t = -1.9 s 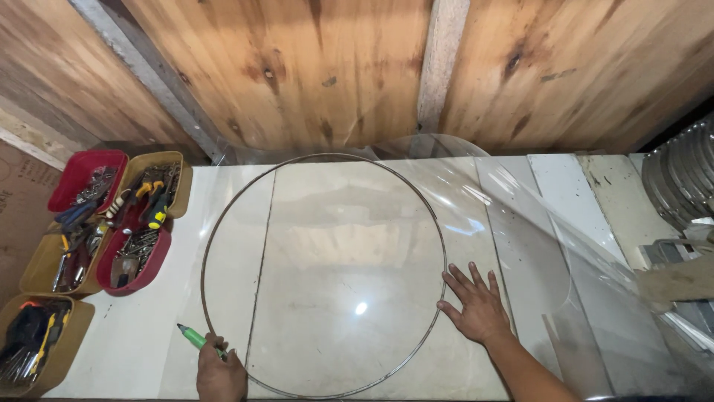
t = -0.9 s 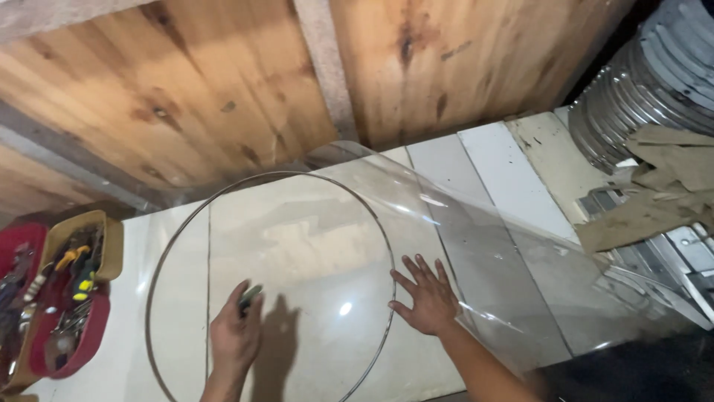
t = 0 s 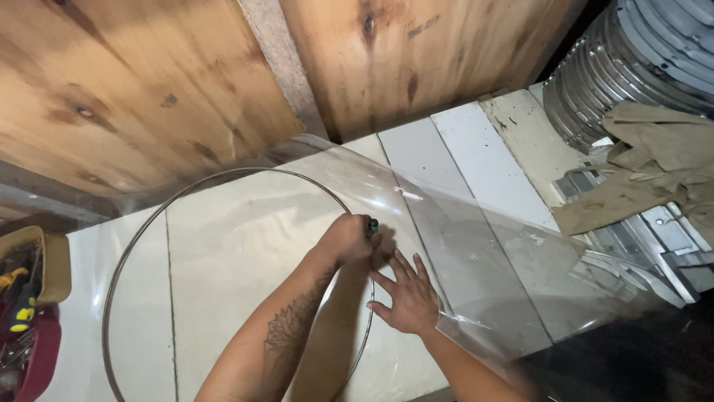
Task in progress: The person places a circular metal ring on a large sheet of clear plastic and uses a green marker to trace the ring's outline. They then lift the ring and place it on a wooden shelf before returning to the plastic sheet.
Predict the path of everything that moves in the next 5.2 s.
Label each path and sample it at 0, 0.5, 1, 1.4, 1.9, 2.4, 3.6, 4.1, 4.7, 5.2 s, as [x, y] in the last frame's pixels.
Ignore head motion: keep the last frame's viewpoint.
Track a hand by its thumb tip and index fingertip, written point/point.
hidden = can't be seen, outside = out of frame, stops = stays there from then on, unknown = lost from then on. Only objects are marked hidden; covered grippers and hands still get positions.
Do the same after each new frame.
green marker: [371, 227] [380, 233] [368, 209] [351, 190] [340, 206] [304, 327] [381, 285] [377, 279] [375, 278] [372, 335]
left hand: [375, 237]/[364, 239] [383, 244]/[370, 245] [371, 217]/[361, 214] [355, 197]/[344, 195] [349, 214]/[341, 213] [312, 330]/[301, 317] [395, 317]/[386, 287] [390, 309]/[382, 281] [395, 310]/[381, 282] [383, 368]/[375, 337]
right hand: [369, 304]/[371, 273] [368, 303]/[371, 275] [369, 304]/[370, 271] [368, 304]/[369, 270] [369, 304]/[370, 270] [371, 296]/[372, 272] [402, 274]/[367, 248] [397, 273]/[366, 249] [394, 272]/[362, 254] [369, 287]/[367, 251]

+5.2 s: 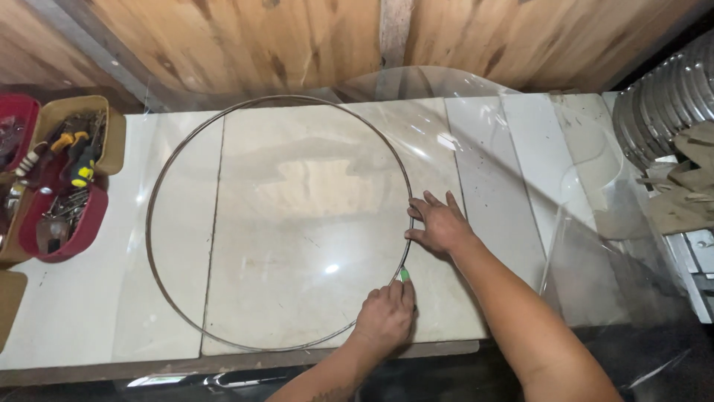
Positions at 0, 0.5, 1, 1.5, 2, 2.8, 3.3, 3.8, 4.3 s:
green marker: [404, 276] [377, 316] [356, 336] [302, 352] [141, 312] [171, 326] [221, 357] [266, 369] [302, 369]
left hand: [407, 307]/[406, 278] [375, 351]/[379, 319] [357, 372]/[359, 341] [311, 363]/[299, 343] [145, 314]/[135, 307] [175, 329]/[166, 320] [230, 358]/[216, 346] [275, 374]/[262, 355] [308, 378]/[298, 356]
right hand: [408, 235]/[412, 202] [405, 239]/[412, 211] [407, 237]/[417, 213] [409, 234]/[418, 208] [411, 234]/[420, 208] [412, 233]/[422, 213] [411, 233]/[418, 210] stops

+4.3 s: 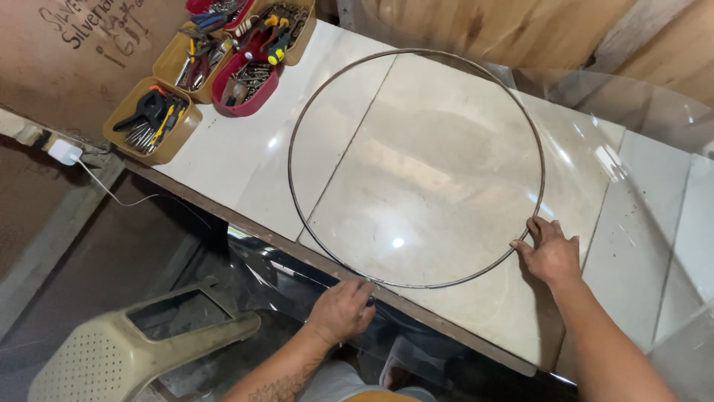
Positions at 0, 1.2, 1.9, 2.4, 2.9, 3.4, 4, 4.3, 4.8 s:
green marker: [369, 296] [436, 334] [318, 262] [254, 214] [282, 186] [238, 152] [229, 78] [228, 81] [201, 81]
left hand: [370, 306]/[371, 285] [433, 367]/[440, 344] [313, 278]/[306, 282] [261, 227]/[258, 220] [291, 188]/[287, 192] [243, 154]/[245, 160] [235, 89]/[225, 90] [235, 95]/[228, 95] [222, 80]/[205, 82]
right hand: [514, 240]/[532, 222] [513, 239]/[530, 221] [513, 238]/[531, 222] [514, 239]/[529, 227] [514, 240]/[533, 220] [514, 240]/[548, 219] [520, 248]/[531, 215] [517, 246]/[523, 218] [512, 245]/[519, 228]

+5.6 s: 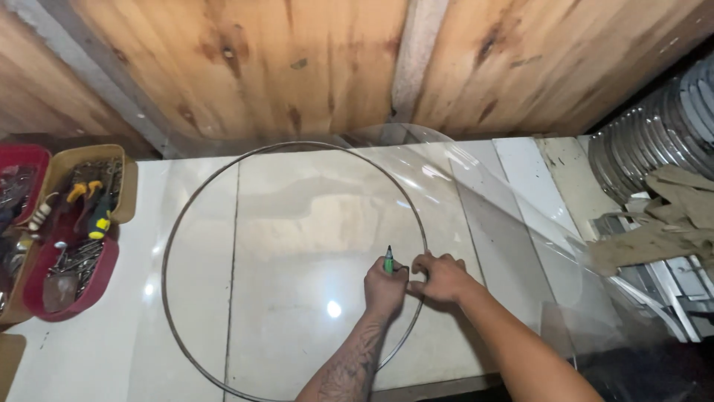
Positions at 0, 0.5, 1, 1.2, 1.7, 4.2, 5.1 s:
green marker: [388, 262] [402, 290] [412, 285] [412, 282] [403, 281] hidden outside
black marker cap: [402, 268] [424, 261] [417, 270] [415, 269] [406, 267] hidden hidden
left hand: [404, 273]/[400, 271] [398, 301]/[399, 301] [414, 296]/[414, 295] [415, 290]/[415, 289] [402, 292]/[402, 256] [89, 325]/[126, 340] outside
right hand: [410, 286]/[415, 272] [415, 263]/[425, 273] [414, 261]/[424, 273] [412, 260]/[422, 274] [418, 255]/[418, 264] [455, 258]/[443, 247] [452, 237]/[436, 238]

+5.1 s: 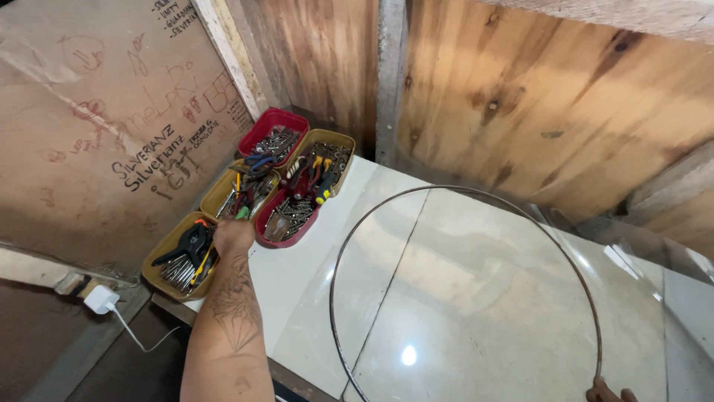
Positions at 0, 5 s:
right hand: [624, 374]/[598, 363] outside

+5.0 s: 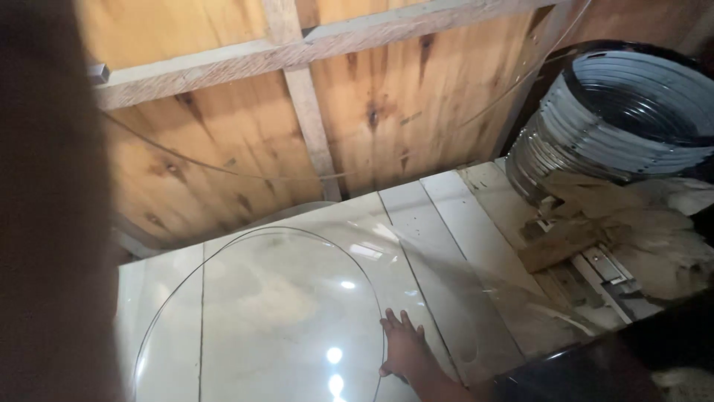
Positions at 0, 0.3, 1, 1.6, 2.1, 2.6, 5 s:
thin circular metal ring: hidden [369, 58] [319, 89] [344, 86] [362, 88] [365, 89] [306, 177]
right hand: [382, 375]/[382, 319] [384, 354]/[384, 312] [383, 368]/[383, 315] stops

